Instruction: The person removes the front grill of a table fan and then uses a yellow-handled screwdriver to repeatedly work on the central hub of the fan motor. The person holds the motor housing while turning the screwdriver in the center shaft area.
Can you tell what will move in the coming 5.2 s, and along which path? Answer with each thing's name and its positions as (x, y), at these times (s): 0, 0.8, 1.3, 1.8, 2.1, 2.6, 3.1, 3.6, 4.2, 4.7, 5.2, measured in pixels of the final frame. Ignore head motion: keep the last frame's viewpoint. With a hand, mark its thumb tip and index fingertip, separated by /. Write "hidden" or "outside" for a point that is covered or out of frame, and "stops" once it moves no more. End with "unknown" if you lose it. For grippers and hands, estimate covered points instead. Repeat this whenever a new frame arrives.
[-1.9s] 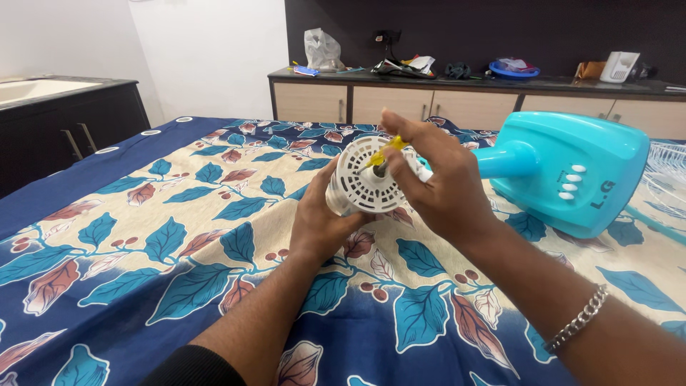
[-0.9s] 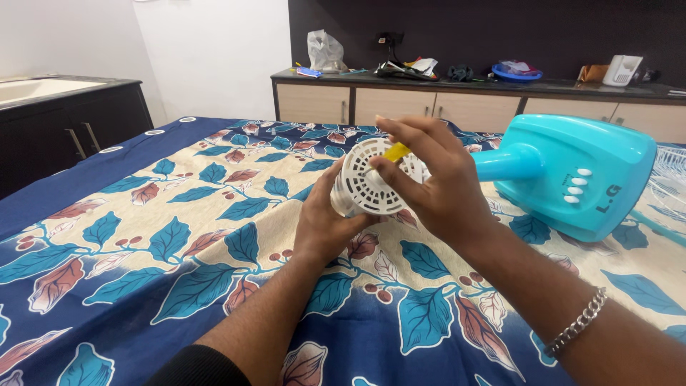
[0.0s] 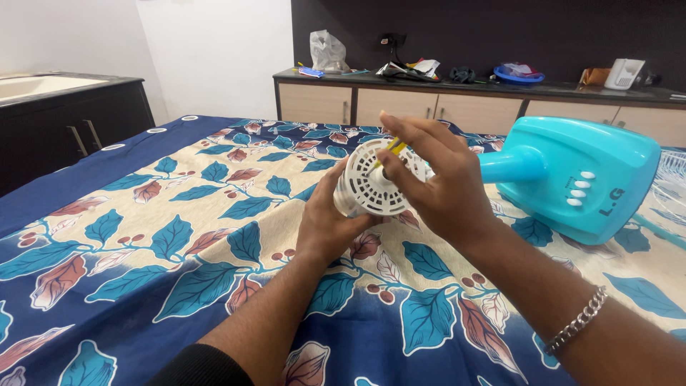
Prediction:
right hand: (385, 159)/(383, 117) (396, 154)/(393, 117) (396, 156)/(391, 118) (389, 147)/(389, 102) (381, 150)/(378, 113) (392, 145)/(389, 107) (391, 154)/(393, 116) (394, 156)/(403, 133) (390, 158)/(388, 122) (379, 168)/(383, 131) (382, 164)/(388, 133)

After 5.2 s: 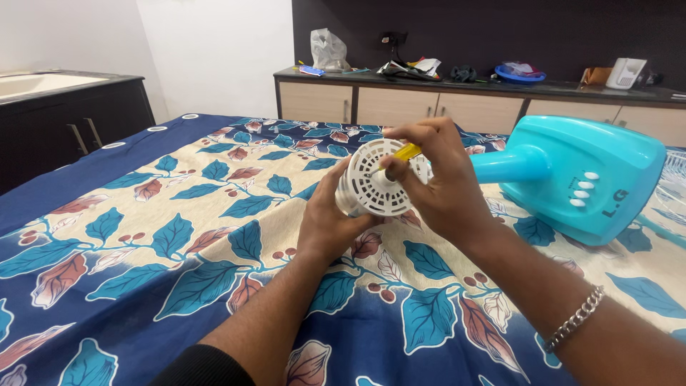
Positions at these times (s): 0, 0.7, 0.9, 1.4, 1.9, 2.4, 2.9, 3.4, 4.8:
yellow-handled screwdriver: (399, 157) (428, 102) (409, 117) (404, 135) (410, 140) (414, 142) (412, 150) (409, 151) (374, 139)
right hand: (386, 162)/(392, 131) (448, 70)/(434, 80) (405, 93)/(413, 93) (397, 114)/(405, 117) (404, 118)/(418, 121) (409, 120)/(421, 125) (409, 123)/(424, 126) (407, 130)/(401, 144) (367, 184)/(376, 151)

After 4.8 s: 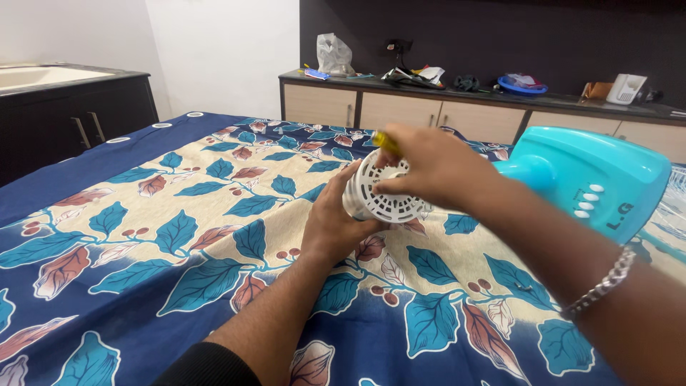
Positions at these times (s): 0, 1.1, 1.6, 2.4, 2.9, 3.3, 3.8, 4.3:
yellow-handled screwdriver: (385, 144) (467, 116) (552, 190) (557, 220) (474, 176) (459, 183) (458, 180) (456, 177)
right hand: (377, 188)/(386, 155) (430, 148)/(456, 135) (524, 214)/(539, 208) (536, 204)/(525, 224) (489, 170)/(484, 167) (463, 184)/(464, 176) (457, 184)/(474, 166) (454, 174)/(465, 164)

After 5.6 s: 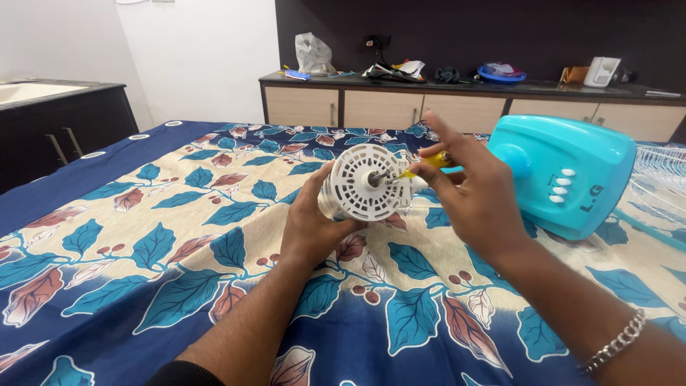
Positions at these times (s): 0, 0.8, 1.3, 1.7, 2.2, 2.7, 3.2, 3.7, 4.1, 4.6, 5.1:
right hand: (419, 167)/(422, 120) (424, 165)/(421, 135) (410, 182)/(407, 162) (415, 175)/(415, 140) (417, 172)/(404, 141) (424, 168)/(424, 138) (436, 169)/(431, 141) (429, 176)/(418, 150) (424, 172)/(423, 141) (427, 177)/(421, 145) (422, 180)/(407, 151)

